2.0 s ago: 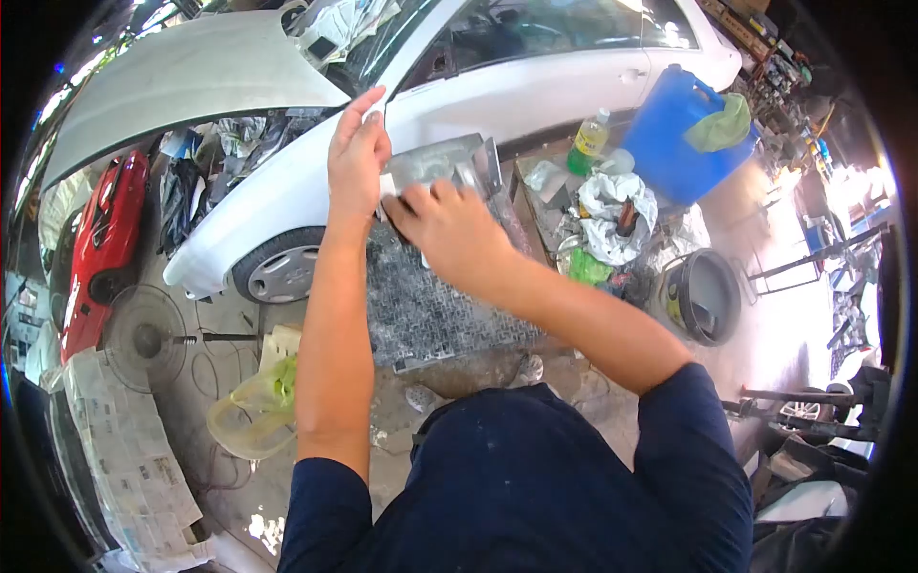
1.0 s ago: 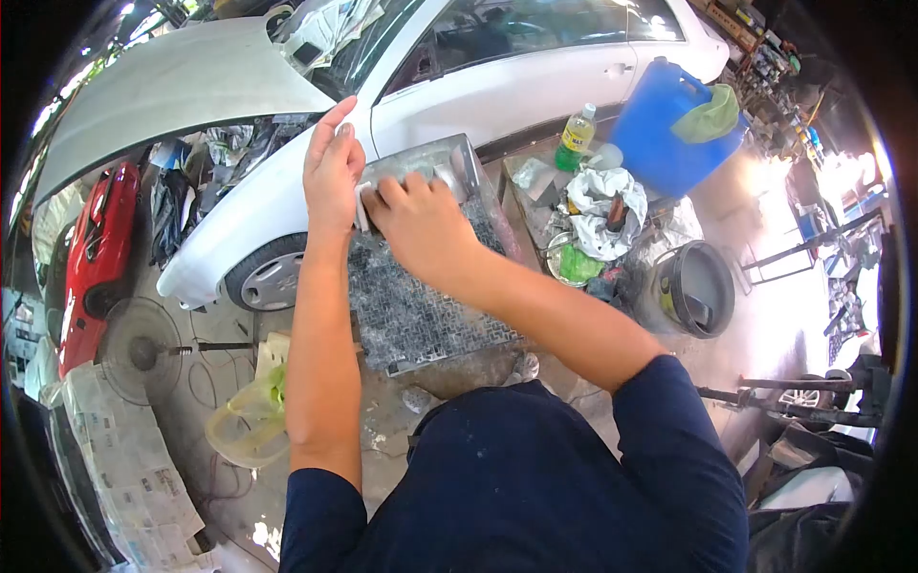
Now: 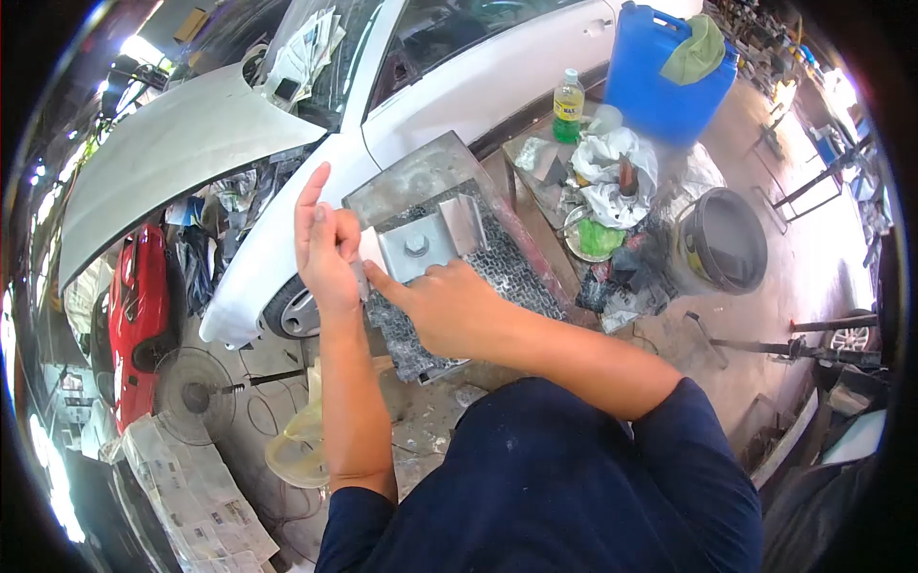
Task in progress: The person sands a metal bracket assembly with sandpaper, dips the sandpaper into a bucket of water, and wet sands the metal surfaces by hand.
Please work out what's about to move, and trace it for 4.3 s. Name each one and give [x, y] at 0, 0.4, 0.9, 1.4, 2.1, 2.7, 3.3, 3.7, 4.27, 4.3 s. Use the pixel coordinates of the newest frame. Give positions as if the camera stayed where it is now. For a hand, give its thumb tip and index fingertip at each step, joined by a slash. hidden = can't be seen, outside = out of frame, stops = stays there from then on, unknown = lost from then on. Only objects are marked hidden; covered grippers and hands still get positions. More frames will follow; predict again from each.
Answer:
metal bracket assembly with bolt: [416, 245] [403, 247] [395, 256] [395, 259] [391, 236] [410, 210] [398, 235] [397, 230] [381, 212] [379, 206]
dark folded sandpaper: hidden hidden hidden hidden [464, 325] [673, 258] hidden hidden [387, 237] [372, 235]
left hand: [319, 202]/[327, 168] [303, 223]/[308, 189] [294, 246]/[299, 207] [287, 247]/[289, 210] [286, 206]/[289, 176] [307, 161]/[309, 144] [290, 217]/[286, 190] [291, 215]/[287, 188] [291, 204]/[288, 177] [291, 205]/[288, 178]
right hand: [427, 316]/[378, 263] [400, 300]/[367, 244] [390, 313]/[364, 255] [410, 325]/[372, 266] [478, 321]/[453, 290] [680, 251]/[674, 239] [712, 247]/[707, 242] [738, 228]/[741, 219] [389, 254]/[403, 228] [368, 255]/[384, 229]

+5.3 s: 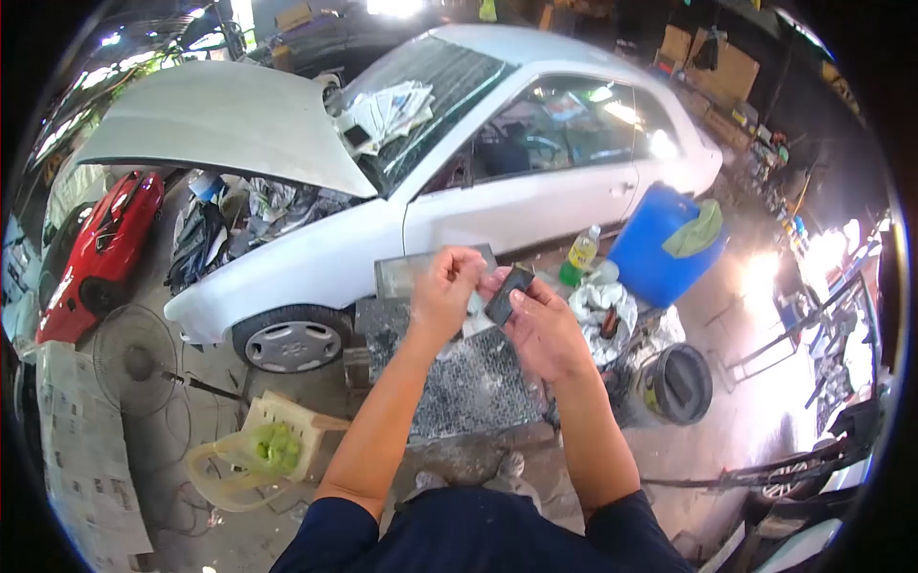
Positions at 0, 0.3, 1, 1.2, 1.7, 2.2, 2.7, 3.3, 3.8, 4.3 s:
metal bracket assembly with bolt: [476, 321] [476, 321] [476, 321] [476, 321] [476, 321] [476, 321] [459, 312] [465, 306] [462, 311] [477, 300]
dark folded sandpaper: [509, 294] [501, 243] [476, 253] [465, 277] [452, 242] [445, 265] [424, 324] [418, 311] [420, 328] [424, 307]
left hand: [477, 264]/[476, 255] [495, 272]/[481, 258] [456, 274]/[452, 256] [452, 276]/[449, 247] [450, 270]/[447, 265] [429, 266]/[432, 271] [386, 261]/[397, 252] [393, 250]/[404, 236] [398, 246]/[408, 234] [413, 240]/[422, 228]
right hand: [515, 293]/[501, 275] [502, 246]/[489, 228] [479, 243]/[479, 252] [463, 255]/[464, 268] [454, 245]/[459, 239] [443, 274]/[452, 274] [426, 324]/[433, 326] [420, 313]/[433, 317] [426, 330]/[437, 335] [428, 307]/[438, 309]

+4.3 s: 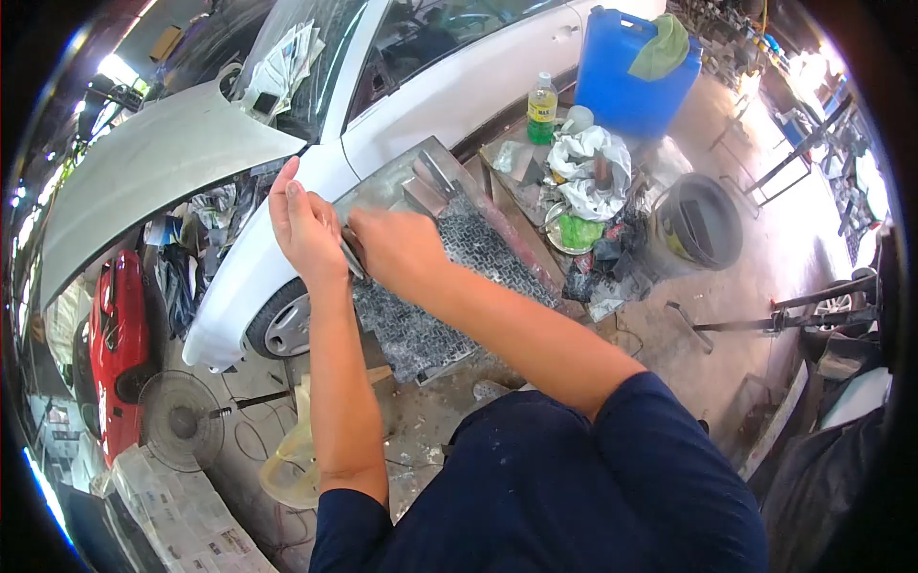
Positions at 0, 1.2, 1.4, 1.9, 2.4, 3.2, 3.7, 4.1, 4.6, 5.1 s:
metal bracket assembly with bolt: [399, 208] [377, 193] [389, 187] [366, 197] [358, 204] [353, 216] [380, 223] [382, 220] [378, 211] [386, 214]
dark folded sandpaper: [351, 242] [383, 196] [387, 198] [380, 207] [381, 200] [362, 213] [343, 257] [344, 258] [345, 246] [348, 243]
left hand: [291, 182]/[301, 163] [336, 113]/[344, 103] [344, 111]/[348, 104] [335, 117]/[338, 110] [325, 129]/[330, 118] [306, 153]/[313, 137] [270, 191]/[284, 167] [270, 196]/[279, 173] [281, 191]/[288, 169] [286, 185]/[296, 163]
right hand: [355, 240]/[368, 237] [381, 189]/[395, 189] [391, 189]/[395, 184] [384, 203]/[394, 203] [373, 194]/[385, 193] [352, 208]/[364, 207] [355, 254]/[362, 253] [355, 254]/[362, 252] [345, 234]/[353, 230] [354, 242]/[369, 236]

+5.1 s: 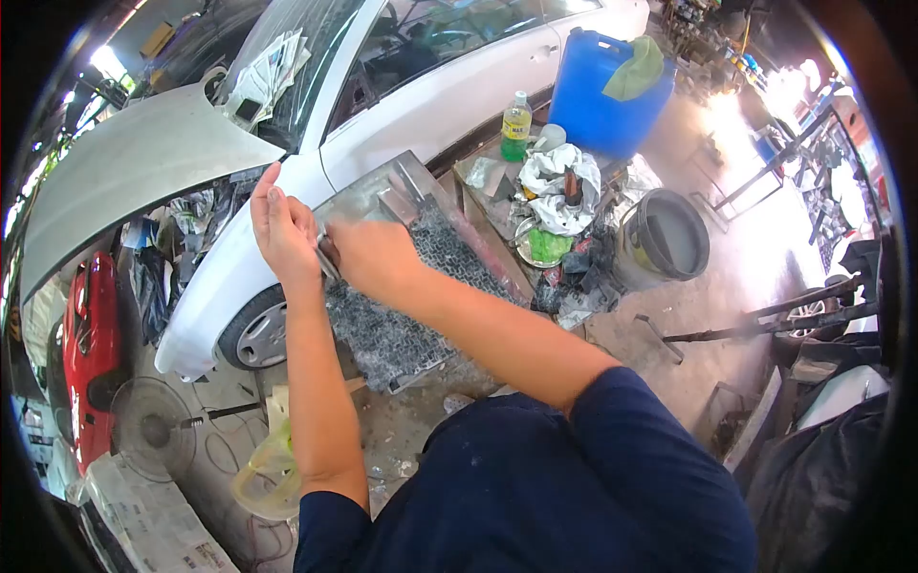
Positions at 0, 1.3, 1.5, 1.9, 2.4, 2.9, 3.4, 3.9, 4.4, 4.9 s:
metal bracket assembly with bolt: [370, 218] [369, 223] [383, 216] [368, 227] [389, 214] [374, 223] [380, 212] [368, 214] [381, 205] [381, 199]
dark folded sandpaper: [327, 249] [328, 262] [327, 249] [334, 262] [333, 240] [328, 259] [325, 253] [328, 249] [339, 235] [338, 235]
left hand: [273, 189]/[283, 168] [265, 197]/[277, 174] [269, 193]/[280, 170] [268, 187]/[279, 164] [284, 188]/[296, 165] [269, 194]/[280, 172] [272, 194]/[282, 171] [275, 186]/[282, 166] [289, 175]/[298, 153] [292, 174]/[303, 152]

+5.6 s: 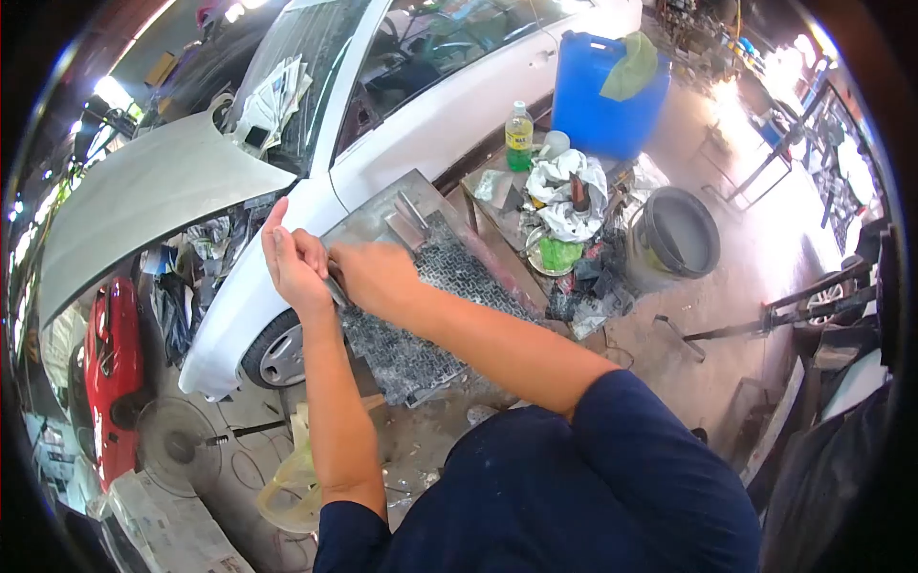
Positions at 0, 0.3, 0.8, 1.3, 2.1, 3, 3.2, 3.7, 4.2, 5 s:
metal bracket assembly with bolt: [380, 238] [384, 238] [384, 239] [384, 225] [371, 267] [403, 241] [384, 258] [387, 253] [367, 268] [387, 283]
dark folded sandpaper: [334, 269] [337, 268] [341, 270] [343, 247] [349, 211] hidden hidden hidden [543, 298] hidden
left hand: [274, 226]/[286, 201] [277, 223]/[288, 199] [283, 221]/[291, 196] [289, 221]/[297, 199] [299, 218]/[307, 193] [324, 171]/[341, 149] [320, 176]/[338, 154] [311, 182]/[330, 160] [263, 228]/[280, 201] [279, 301]/[285, 275]
right hand: [346, 273]/[350, 268] [348, 272]/[353, 269] [353, 276]/[357, 270] [339, 257]/[346, 250] [358, 218]/[371, 214] [397, 277]/[375, 232] [408, 273]/[395, 238] [406, 279]/[362, 264] [551, 309]/[535, 293] [664, 246]/[659, 244]

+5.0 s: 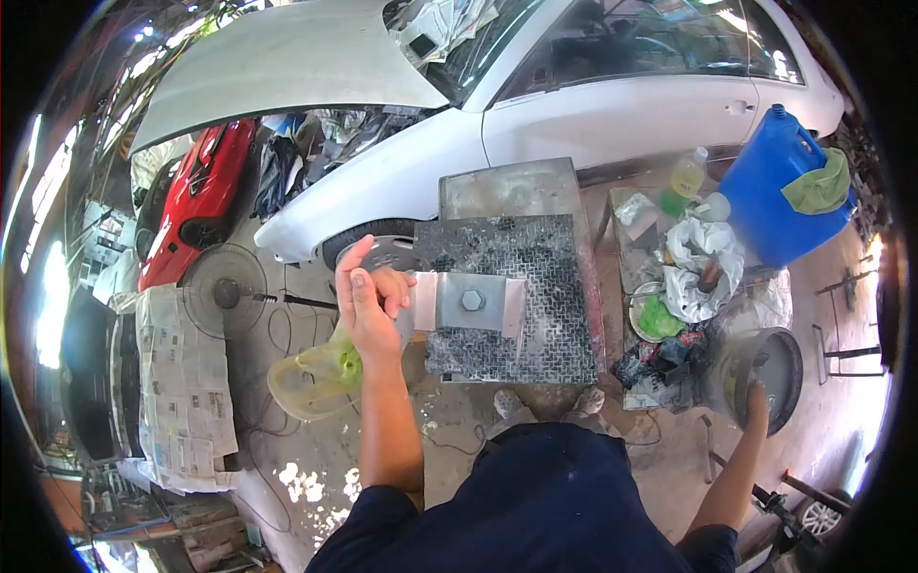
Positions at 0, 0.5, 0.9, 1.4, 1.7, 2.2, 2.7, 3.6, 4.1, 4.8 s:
metal bracket assembly with bolt: [470, 302] [484, 273] [483, 272] [479, 313] [481, 328] [484, 322] [498, 306] [491, 292] [494, 285] [477, 268]
dark folded sandpaper: hidden hidden [669, 270] [480, 256] [497, 262] [494, 268] [502, 230] hidden hidden hidden
left hand: [351, 271]/[372, 240] [390, 197]/[407, 180] [435, 166]/[452, 155] [437, 228]/[452, 222] [424, 267]/[439, 259] [424, 253]/[441, 244] [477, 205]/[496, 202] [461, 162]/[480, 163] [464, 169]/[482, 170] [460, 160]/[477, 162]
right hand: [747, 380]/[746, 374] [763, 398]/[761, 392] [689, 281]/[683, 270] [487, 268]/[470, 247] [500, 289]/[486, 278] [474, 278]/[474, 265] [476, 251]/[492, 244] [522, 286]/[472, 252] [552, 260]/[502, 236] [499, 288]/[468, 251]

